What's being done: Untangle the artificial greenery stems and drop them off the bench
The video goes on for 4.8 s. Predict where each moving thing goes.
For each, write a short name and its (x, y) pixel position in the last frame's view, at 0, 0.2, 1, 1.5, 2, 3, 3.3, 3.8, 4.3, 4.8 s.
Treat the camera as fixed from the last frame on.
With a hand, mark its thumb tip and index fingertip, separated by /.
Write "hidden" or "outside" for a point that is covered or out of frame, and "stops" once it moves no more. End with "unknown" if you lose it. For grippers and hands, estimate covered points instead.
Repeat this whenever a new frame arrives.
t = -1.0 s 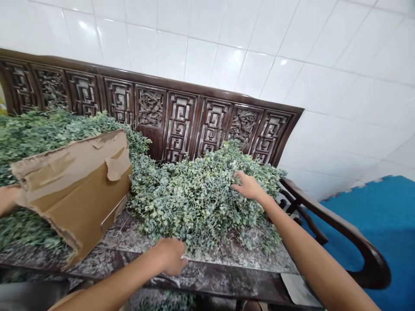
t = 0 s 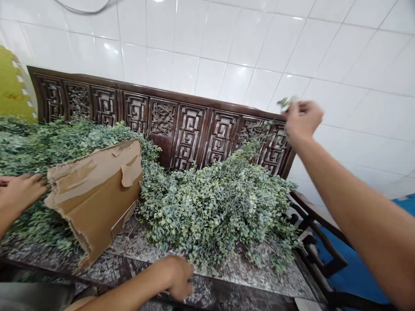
thin artificial greenery stem with few leaves: (269, 128) (298, 108) (238, 231) (223, 233) (230, 227) outside outside outside (209, 258) (206, 241)
left hand: (191, 293)/(192, 280) (211, 269)/(210, 259) (222, 247)/(226, 232) (215, 230)/(211, 235) (195, 211)/(197, 216) (192, 222)/(193, 228) (191, 227)/(193, 233) (187, 229)/(186, 240) (213, 258)/(202, 245) (205, 249)/(197, 232)
right hand: (293, 100)/(281, 102) (350, 59)/(333, 63) (247, 205)/(244, 213) (231, 225)/(226, 226) (234, 222)/(230, 220) outside outside outside (230, 264)/(226, 265) (242, 236)/(230, 228)

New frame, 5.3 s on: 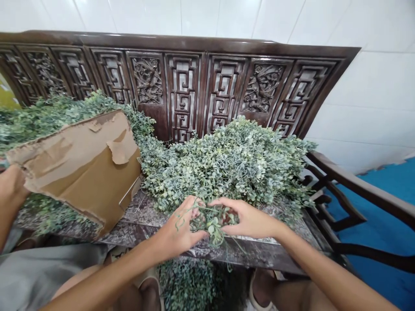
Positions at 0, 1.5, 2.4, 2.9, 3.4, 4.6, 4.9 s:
thin artificial greenery stem with few leaves: (211, 220) (177, 193) (280, 217) (405, 245) hidden (241, 254) (345, 233)
left hand: (204, 230)/(206, 213) (194, 198)/(185, 197) (198, 192)/(188, 202) (197, 196)/(203, 207) (221, 210)/(224, 230) (243, 241)/(245, 235) (236, 240)/(229, 210)
right hand: (224, 228)/(210, 207) (232, 286)/(211, 256) (255, 196)/(253, 198) (387, 197)/(363, 199) unknown

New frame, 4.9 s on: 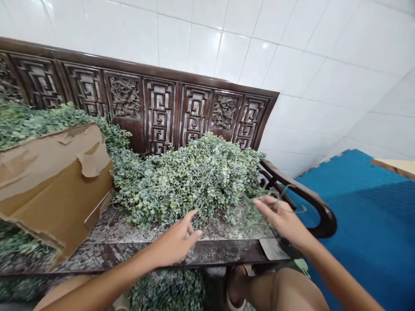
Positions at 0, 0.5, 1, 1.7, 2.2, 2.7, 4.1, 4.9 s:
thin artificial greenery stem with few leaves: (269, 212) (326, 296) hidden hidden hidden hidden hidden hidden
tangled leafy artificial greenery bunch: hidden hidden hidden hidden hidden hidden (207, 149) (214, 125)
left hand: (202, 231)/(199, 210) (190, 227)/(189, 220) (187, 230)/(187, 226) (173, 250)/(174, 238) (168, 249)/(170, 235) (178, 219)/(181, 216) (173, 207)/(177, 204) (175, 210)/(179, 205)
right hand: (252, 203)/(256, 211) (315, 275)/(325, 288) (297, 256)/(310, 270) (209, 143)/(212, 137) (212, 122)/(217, 122) (202, 132)/(203, 132) (205, 146)/(207, 143) (230, 101)/(231, 98)

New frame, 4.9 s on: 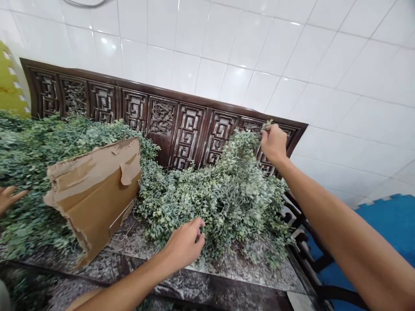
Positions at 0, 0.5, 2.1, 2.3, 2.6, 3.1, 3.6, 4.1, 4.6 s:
tangled leafy artificial greenery bunch: (243, 151) (277, 112) (197, 250) (195, 234) (193, 230) (187, 239) (210, 291) (206, 290) (198, 282)
left hand: (201, 234)/(205, 229) (207, 246)/(209, 235) (191, 222)/(191, 220) (190, 213)/(190, 204) (186, 205)/(188, 195) (177, 199)/(190, 205) (213, 252)/(215, 253) (217, 244)/(211, 249) (209, 243)/(207, 246)
right hand: (263, 132)/(264, 129) (307, 88)/(309, 85) (222, 257)/(221, 214) (207, 259)/(206, 220) (196, 269)/(204, 225) (213, 255)/(213, 258) (220, 246)/(217, 242) (221, 246)/(216, 241) (217, 246)/(216, 249)

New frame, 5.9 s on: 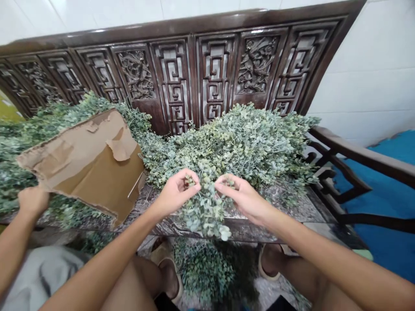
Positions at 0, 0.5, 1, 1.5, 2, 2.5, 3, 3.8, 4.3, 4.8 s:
tangled leafy artificial greenery bunch: (206, 203) (216, 205) (213, 203) (207, 224) (199, 231) (199, 229) (204, 229) (202, 228) (203, 222) (207, 210)
left hand: (201, 185)/(196, 184) (204, 187)/(205, 179) (207, 187)/(205, 192) (199, 204)/(208, 203) (199, 210)/(199, 212) (203, 206)/(200, 212) (200, 204)/(209, 205) (207, 204)/(208, 210) stops
right hand: (215, 185)/(217, 187) (225, 174)/(227, 174) (222, 182)/(223, 178) (219, 195)/(209, 169) (215, 203)/(209, 198) (213, 210)/(208, 202) (215, 199)/(213, 193) (216, 202)/(216, 205) (215, 202)/(218, 206) (219, 204)/(227, 205)

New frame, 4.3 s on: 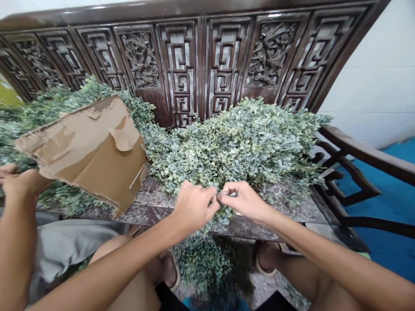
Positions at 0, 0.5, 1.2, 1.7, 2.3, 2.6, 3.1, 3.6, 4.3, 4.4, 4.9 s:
tangled leafy artificial greenery bunch: (207, 218) (212, 207) (210, 212) (203, 243) (202, 252) (197, 252) (185, 234) (198, 214) (202, 211) (198, 207) (212, 230)
left hand: (214, 199)/(211, 203) (216, 201)/(213, 204) (216, 203)/(214, 208) (219, 215)/(216, 226) (214, 217)/(213, 233) (215, 222)/(203, 222) (195, 202)/(187, 210) (201, 190)/(193, 195) (194, 174)/(181, 189) (191, 172)/(180, 188) (212, 196)/(209, 193)
right hand: (220, 199)/(224, 203) (225, 201)/(234, 203) (223, 208)/(223, 205) (226, 214)/(229, 212) (228, 214)/(224, 216) (229, 217)/(227, 223) (238, 214)/(239, 213) (222, 195)/(218, 188) (211, 220)/(205, 209) (212, 220)/(205, 209) (217, 203)/(214, 202)

